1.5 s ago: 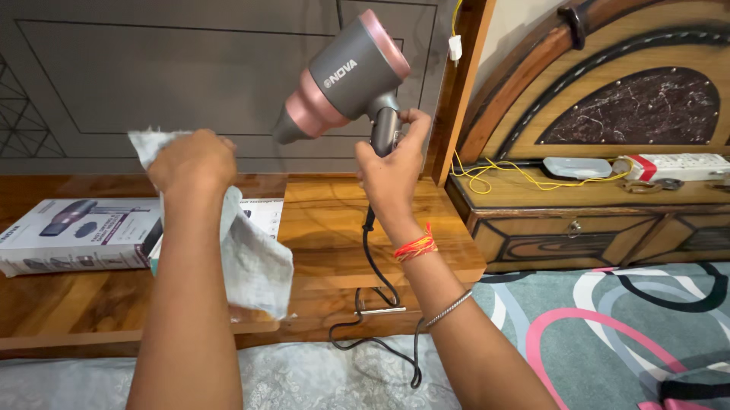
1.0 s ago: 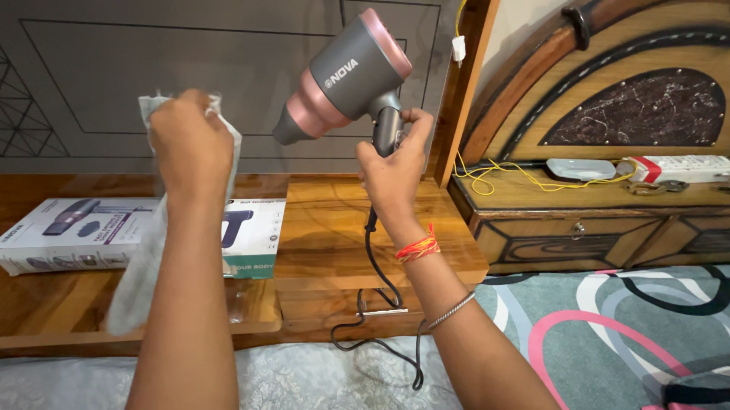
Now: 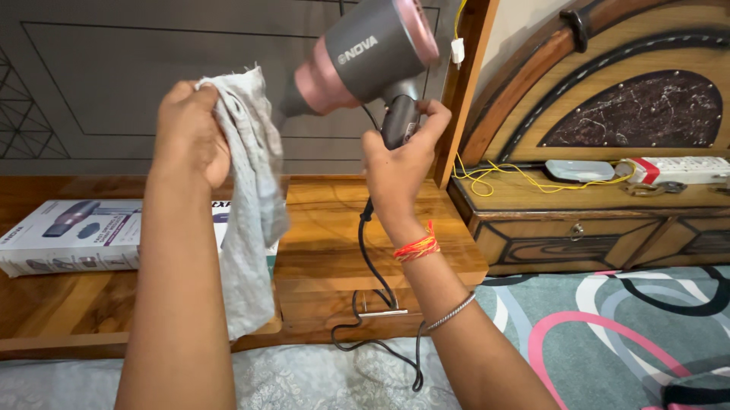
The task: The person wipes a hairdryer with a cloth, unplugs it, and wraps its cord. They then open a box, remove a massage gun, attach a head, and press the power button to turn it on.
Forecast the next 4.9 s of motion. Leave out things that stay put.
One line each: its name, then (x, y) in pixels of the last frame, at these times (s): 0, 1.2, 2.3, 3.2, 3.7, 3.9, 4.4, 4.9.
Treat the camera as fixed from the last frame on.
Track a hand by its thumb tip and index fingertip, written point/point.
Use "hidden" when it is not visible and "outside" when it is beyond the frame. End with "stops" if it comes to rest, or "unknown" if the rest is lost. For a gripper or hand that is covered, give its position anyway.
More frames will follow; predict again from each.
grey and pink corded hairdryer: (367, 57) (335, 59) (329, 59) (319, 71) (342, 69) (349, 72) (365, 73) (371, 76)
light grey cloth: (251, 194) (269, 189) (268, 210) (277, 229) (275, 219) (276, 216) (266, 214) (268, 217)
left hand: (209, 84)/(219, 85) (202, 112)/(223, 98) (217, 134)/(241, 122) (232, 156)/(251, 146) (225, 139)/(224, 117) (224, 134)/(227, 117) (211, 137)/(234, 121) (219, 132)/(240, 122)
right hand: (374, 131)/(418, 102) (363, 127)/(403, 86) (363, 131)/(396, 81) (363, 132)/(395, 85) (366, 129)/(400, 93) (367, 134)/(395, 108) (378, 132)/(404, 112) (380, 138)/(409, 115)

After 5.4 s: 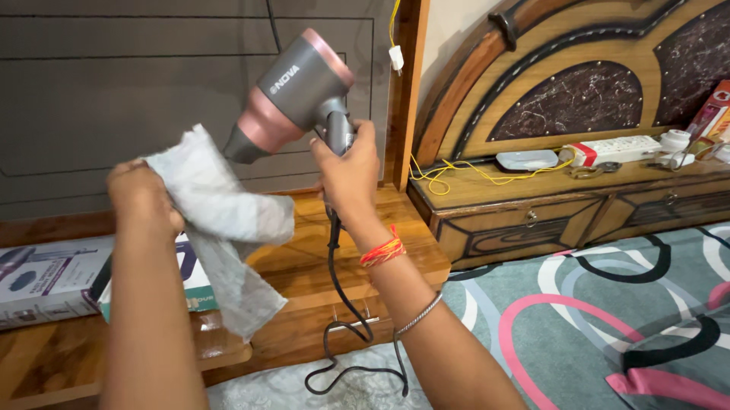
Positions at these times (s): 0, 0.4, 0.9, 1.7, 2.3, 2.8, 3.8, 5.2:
grey and pink corded hairdryer: (299, 91) (312, 98) (360, 84) (347, 96) (339, 100) (368, 96) (337, 111) (211, 158)
light grey cloth: (222, 225) (225, 224) (284, 224) (307, 308) (279, 240) (305, 214) (293, 230) (98, 267)
left hand: (143, 158)/(162, 152) (190, 150)/(172, 130) (258, 150)/(232, 140) (296, 277)/(299, 246) (263, 182)/(264, 170) (295, 245)/(285, 206) (264, 240)/(259, 220) (47, 266)/(58, 250)
right hand: (315, 141)/(343, 127) (322, 142)/(347, 131) (355, 131)/(381, 127) (346, 138)/(368, 134) (342, 145)/(366, 138) (367, 142)/(388, 136) (342, 148)/(365, 142) (221, 195)/(245, 187)

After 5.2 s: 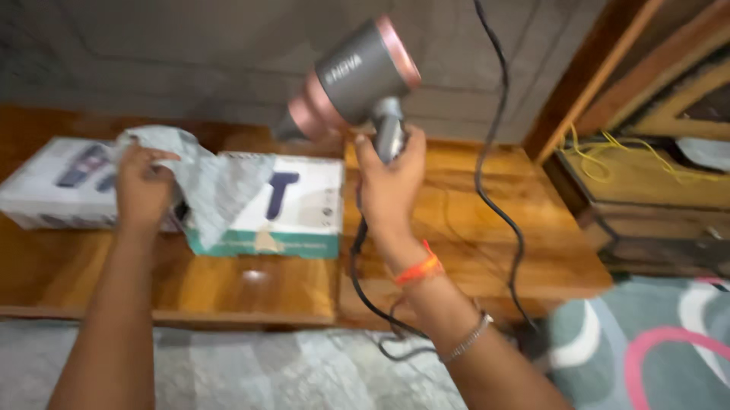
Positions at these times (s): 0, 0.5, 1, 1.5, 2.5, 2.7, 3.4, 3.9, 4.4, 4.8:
grey and pink corded hairdryer: (357, 82) (316, 73) (290, 59) (363, 34) outside outside outside outside outside outside
light grey cloth: (211, 186) (131, 185) (124, 180) (140, 160) stops
left hand: (163, 173)/(174, 158) (129, 167)/(139, 153) (196, 162)/(190, 140) (375, 116)/(382, 118) outside outside outside (363, 4)/(374, 18) (332, 9)/(343, 19) (239, 13)/(255, 38)
right hand: (361, 133)/(387, 127) (326, 123)/(351, 117) (305, 115)/(332, 107) (375, 98)/(405, 89) outside outside outside outside outside outside

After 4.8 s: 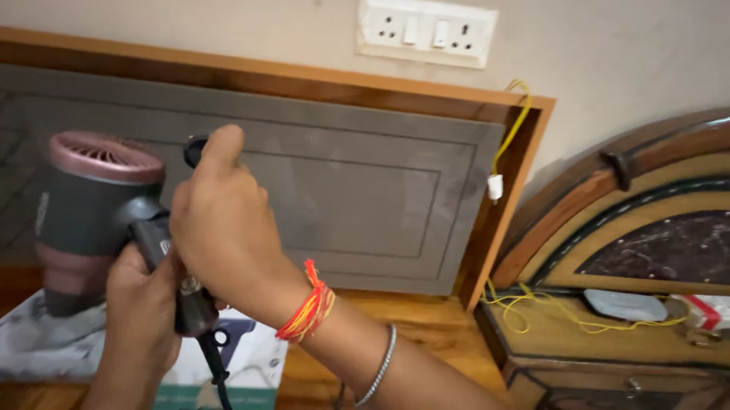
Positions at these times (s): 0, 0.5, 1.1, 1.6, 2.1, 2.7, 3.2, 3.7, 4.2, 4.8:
grey and pink corded hairdryer: (97, 219) outside outside outside outside outside outside outside (123, 316) (182, 287)
light grey cloth: (51, 338) (51, 338) (51, 338) (102, 318) (270, 316) (273, 325) stops
white hairdryer box: (51, 362) (51, 362) (51, 362) (51, 362) (51, 362) (51, 352) outside outside (375, 326) (376, 346)
left hand: (181, 238)/(195, 248) outside outside (30, 363)/(23, 374) (61, 359)/(49, 370) (31, 382)/(21, 396) outside outside (223, 331)/(212, 338) (259, 340)/(242, 336)
right hand: (192, 180)/(219, 158) (2, 256)/(65, 245) outside (150, 343)/(148, 299) (213, 302)/(220, 292) (142, 387)/(132, 343) outside (203, 378)/(187, 300) (455, 348)/(427, 304) (304, 326)/(303, 303)

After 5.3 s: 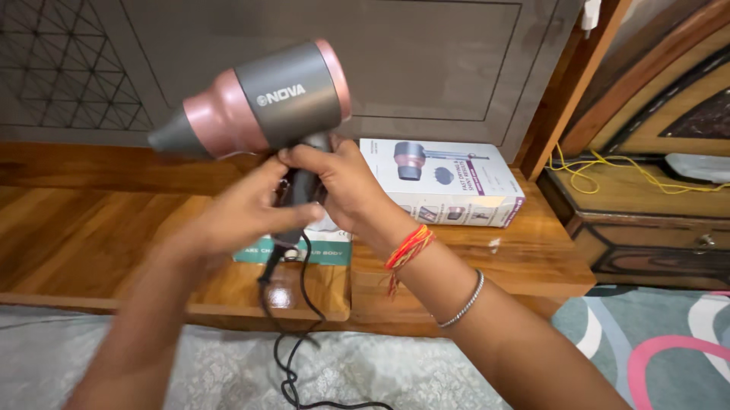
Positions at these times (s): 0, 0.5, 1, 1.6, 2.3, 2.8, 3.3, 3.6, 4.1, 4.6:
grey and pink corded hairdryer: (277, 105) (203, 145) (74, 134) outside (206, 167) (165, 70) (198, 109) (195, 110) (137, 75) (196, 121)
left hand: (317, 205)/(319, 164) (225, 193)/(203, 140) (105, 164)/(89, 138) (18, 122)/(5, 133) (173, 144)/(223, 181) (215, 100)/(129, 74) (221, 167)/(180, 74) (183, 146)/(202, 109) (204, 104)/(85, 40) (208, 193)/(172, 75)
right hand: (288, 151)/(285, 143) (246, 185)/(238, 185) (249, 135)/(193, 237) (204, 176)/(228, 200) (218, 44)/(223, 58) (255, 162)/(272, 154) (263, 133)/(294, 128) (283, 79)/(280, 119) (229, 187)/(248, 193) (300, 122)/(311, 122)

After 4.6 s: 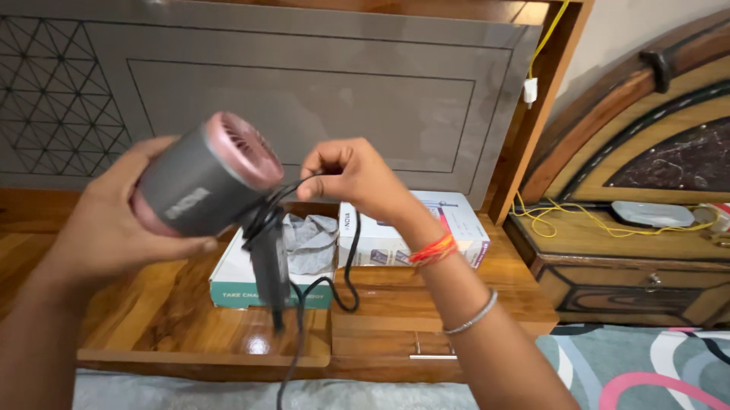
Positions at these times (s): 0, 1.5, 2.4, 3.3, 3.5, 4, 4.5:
grey and pink corded hairdryer: (205, 186) (148, 135) (194, 143) (212, 178) (186, 155) (197, 150) (219, 152)
left hand: (212, 247)/(186, 148) (192, 166)/(140, 144) (212, 183)/(186, 141) (217, 216)/(212, 166) (194, 180)/(205, 163) (210, 164)/(218, 157) (242, 174)/(206, 153)
right hand: (295, 185)/(304, 184) (227, 238)/(229, 250) (244, 237)/(252, 241) (297, 171)/(292, 200) (288, 190)/(273, 225) (318, 159)/(319, 168) (357, 169)/(368, 193)

